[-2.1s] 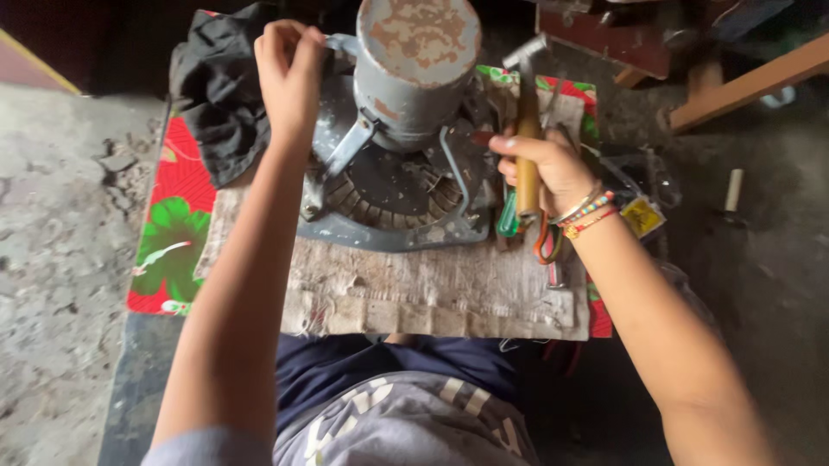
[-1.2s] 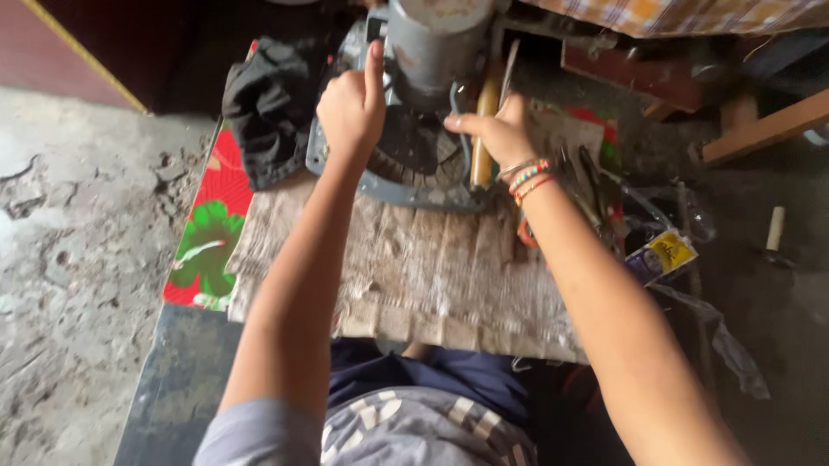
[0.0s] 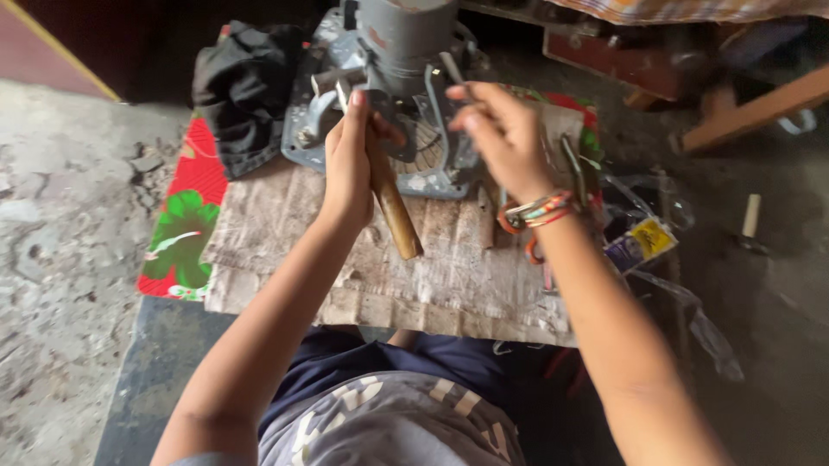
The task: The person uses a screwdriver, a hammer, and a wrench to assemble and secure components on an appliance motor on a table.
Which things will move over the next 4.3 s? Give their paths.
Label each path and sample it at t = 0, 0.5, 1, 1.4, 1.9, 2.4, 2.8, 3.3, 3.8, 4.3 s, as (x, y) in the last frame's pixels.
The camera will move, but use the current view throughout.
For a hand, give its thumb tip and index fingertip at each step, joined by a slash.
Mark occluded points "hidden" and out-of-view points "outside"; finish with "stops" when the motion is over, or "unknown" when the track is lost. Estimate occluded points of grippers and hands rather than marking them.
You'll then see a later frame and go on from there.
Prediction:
wooden-handled hammer: (381, 168) (368, 166) (372, 155) (371, 155) (374, 155) (389, 149) (387, 134) (412, 147) (516, 142) (549, 148)
green-handled screwdriver: (474, 116) (435, 147) (433, 134) (418, 140) (416, 138) (410, 152) (409, 171) (415, 202) (430, 177) (431, 204)
left hand: (352, 99)/(378, 130) (368, 120)/(379, 138) (391, 126)/(395, 133) (389, 125)/(391, 131) (396, 135)/(396, 138) (411, 148)/(407, 152) (410, 126)/(407, 114) (409, 145)/(408, 153) (426, 202)/(459, 191) (452, 228)/(457, 222)
right hand: (466, 108)/(452, 86) (429, 117)/(406, 101) (432, 103)/(412, 92) (419, 112)/(400, 105) (421, 105)/(400, 100) (413, 117)/(404, 110) (406, 134)/(414, 103) (401, 208)/(405, 150) (483, 155)/(508, 123) (520, 155)/(532, 134)

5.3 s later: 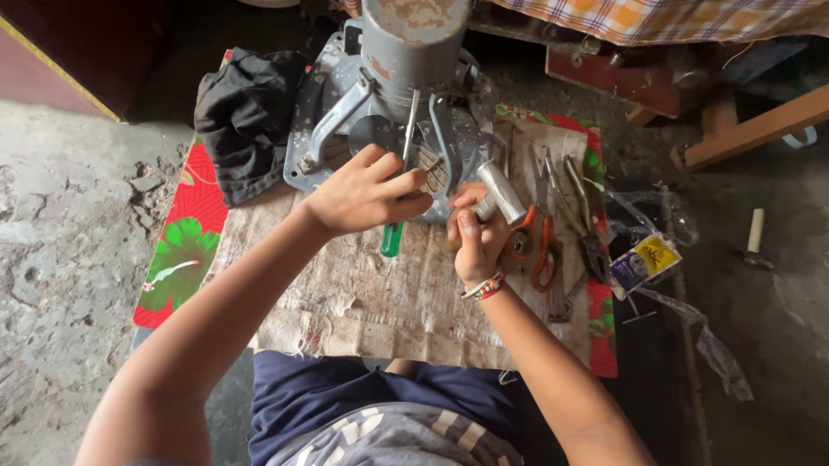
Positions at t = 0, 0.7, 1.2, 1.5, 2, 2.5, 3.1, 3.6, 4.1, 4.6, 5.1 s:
wooden-handled hammer: (482, 210) (437, 181) (390, 208) (369, 234) (375, 235) (384, 216) (401, 205) (439, 222) (450, 269) (447, 272) (460, 291)
green-handled screwdriver: (402, 179) (412, 169) (415, 156) (389, 155) (410, 151) (411, 142) (416, 166) (404, 159) (390, 186) (403, 176) (415, 170)
left hand: (406, 206)/(417, 204) (415, 197)/(414, 187) (425, 194)/(429, 176) (410, 204)/(411, 185) (417, 203)/(421, 188) (426, 188)/(428, 173) (413, 170)/(416, 165) (410, 155)/(418, 166) (387, 176)/(402, 192) (402, 169)/(417, 184) (414, 165)/(422, 182)
right hand: (466, 215)/(462, 205) (420, 194)/(430, 175) (397, 223)/(397, 196) (386, 237)/(372, 217) (392, 230)/(384, 217) (395, 213)/(396, 200) (408, 207)/(415, 194) (436, 213)/(449, 212) (454, 260)/(451, 254) (456, 266)/(445, 258) (449, 310)/(456, 286)

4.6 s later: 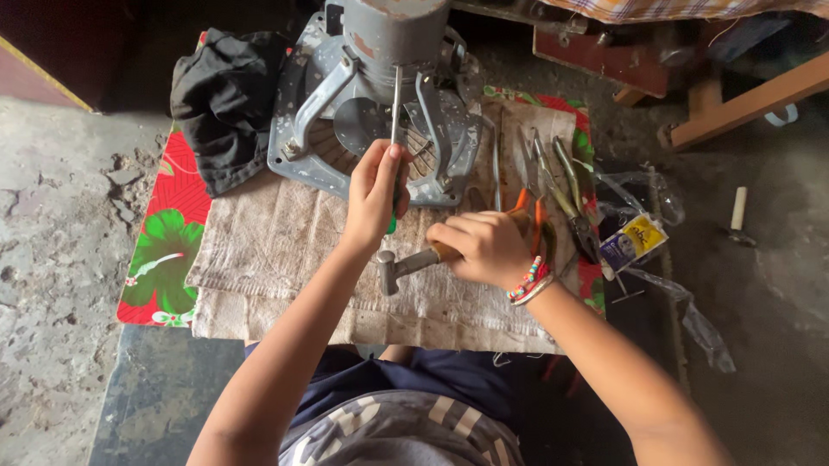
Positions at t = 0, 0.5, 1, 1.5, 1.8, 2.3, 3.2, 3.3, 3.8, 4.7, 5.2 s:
grey exhaust fan with motor: (376, 114) (376, 114) (376, 114) (376, 114) (376, 114) (376, 114) (376, 114) (377, 116) (375, 139) (379, 139) (384, 144)
rusty grey cylindrical motor cover: (395, 27) (395, 27) (395, 27) (395, 27) (395, 27) (395, 27) (395, 27) (392, 47) (392, 67) (401, 59) (405, 57)
wooden-handled hammer: (440, 252) (452, 272) (447, 281) (457, 272) (460, 272) (474, 223) (479, 160) (473, 180) (475, 189) (464, 206) (467, 212)
green-handled screwdriver: (394, 155) (406, 149) (405, 149) (406, 153) (405, 152) (399, 153) (403, 148) (401, 148) (403, 169) (406, 178) (383, 166)
left hand: (393, 148)/(408, 164) (405, 144)/(414, 162) (406, 143)/(414, 162) (405, 143)/(415, 161) (405, 144)/(413, 161) (401, 145)/(411, 164) (403, 141)/(414, 158) (400, 139)/(411, 156) (402, 157)/(413, 176) (407, 164)/(416, 187) (385, 162)/(390, 182)
right hand: (449, 247)/(437, 239) (442, 291)/(449, 267) (439, 305)/(437, 274) (454, 286)/(458, 260) (441, 289)/(451, 265) (461, 234)/(483, 221) (447, 131)/(456, 120) (433, 160)/(444, 153) (432, 193)/(445, 171) (425, 201)/(430, 190) (424, 207)/(439, 191)

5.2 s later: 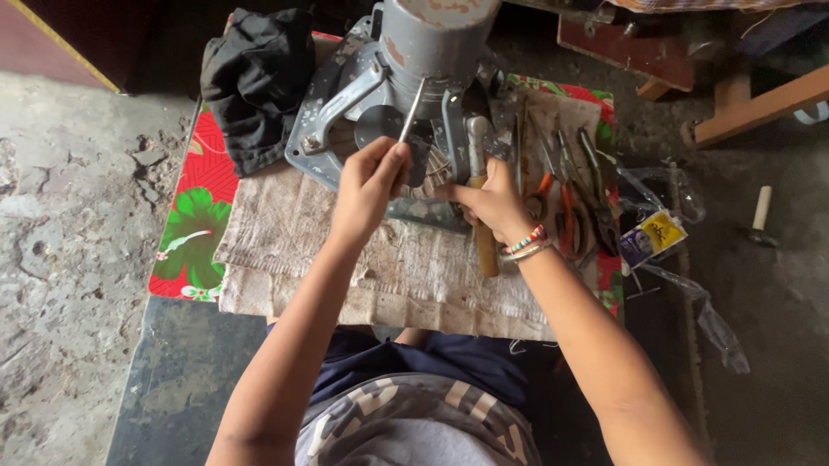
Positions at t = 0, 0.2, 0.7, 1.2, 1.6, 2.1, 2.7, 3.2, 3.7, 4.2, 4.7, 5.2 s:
wooden-handled hammer: (482, 197) (482, 203) (457, 248) (448, 243) (437, 258) (445, 289) (464, 280) (493, 296) (527, 274) (565, 181) (548, 168) (546, 168)
green-handled screwdriver: (400, 149) (399, 152) (402, 156) (400, 158) (399, 156) (404, 156) (367, 117) (325, 171) (364, 190) (274, 140) (309, 194) (279, 145)
left hand: (402, 145)/(407, 166) (404, 136)/(412, 158) (405, 141)/(415, 164) (408, 142)/(415, 166) (408, 139)/(414, 165) (406, 135)/(416, 159) (366, 92)/(380, 118) (324, 156)/(338, 179) (371, 163)/(381, 190) (282, 130)/(264, 98) (335, 130)/(300, 56) (463, 99)/outside
right hand: (439, 192)/(454, 176) (448, 182)/(464, 180) (441, 257)/(442, 237) (429, 251)/(414, 235) (417, 271)/(400, 244) (438, 295)/(400, 279) (441, 283)/(423, 263) (471, 301)/(463, 274) (510, 240)/(498, 221) (552, 151)/(567, 118) (522, 149)/(544, 124) (498, 37)/(502, 11)

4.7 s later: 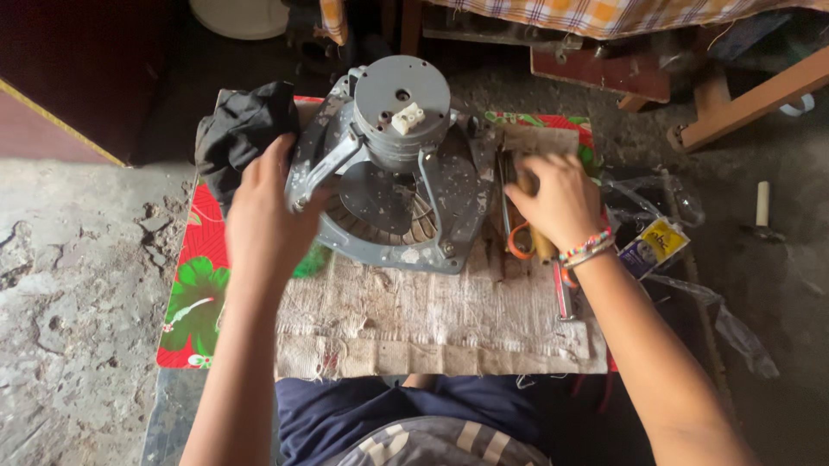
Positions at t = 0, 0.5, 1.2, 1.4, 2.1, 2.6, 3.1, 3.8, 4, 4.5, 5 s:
green-handled screwdriver: (303, 259) (270, 218) stops
left hand: (323, 196)/(284, 136) (442, 154)/(402, 49) (424, 137)/(365, 53) (433, 140)/(362, 54) (424, 139)/(361, 52) (332, 170)/(333, 148) (327, 175)/(328, 151) stops
right hand: (507, 190)/(525, 164) (462, 104)/(462, 81) (414, 131)/(416, 115) (439, 150)/(435, 160) (407, 144)/(406, 114) (407, 152)/(440, 49) (416, 161)/(435, 63) (560, 173)/(566, 146) (564, 196)/(569, 174) (498, 218)/(519, 208) (500, 211)/(517, 208)

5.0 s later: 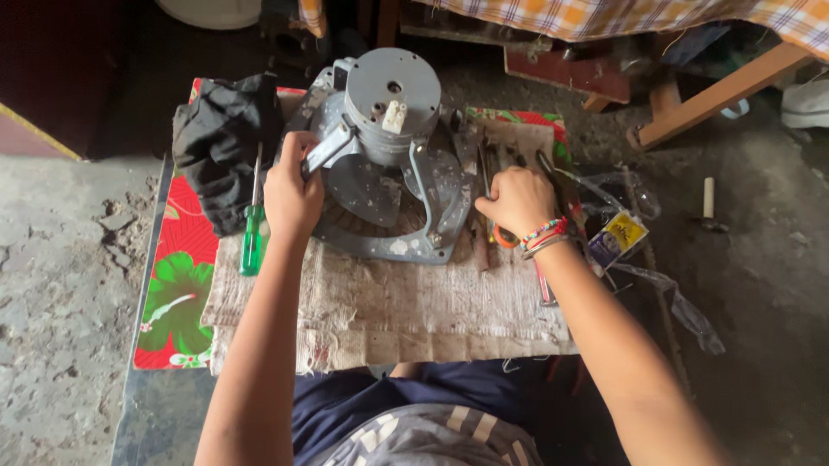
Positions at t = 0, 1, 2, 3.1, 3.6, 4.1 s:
wooden-handled hammer: (512, 175) (512, 175) (514, 174) (556, 187) (559, 178) (559, 178)
silver socket wrench: (486, 175) (486, 175) (486, 186) (522, 226) (513, 254) (514, 254)
left hand: (310, 167)/(311, 138) (321, 158)/(309, 149) (311, 162)/(303, 146) (317, 163)/(307, 152) stops
right hand: (483, 203)/(498, 200) (568, 212)/(566, 195) (480, 207)/(503, 201) (535, 242)/(539, 249) (516, 279)/(527, 295) (511, 284)/(511, 290)

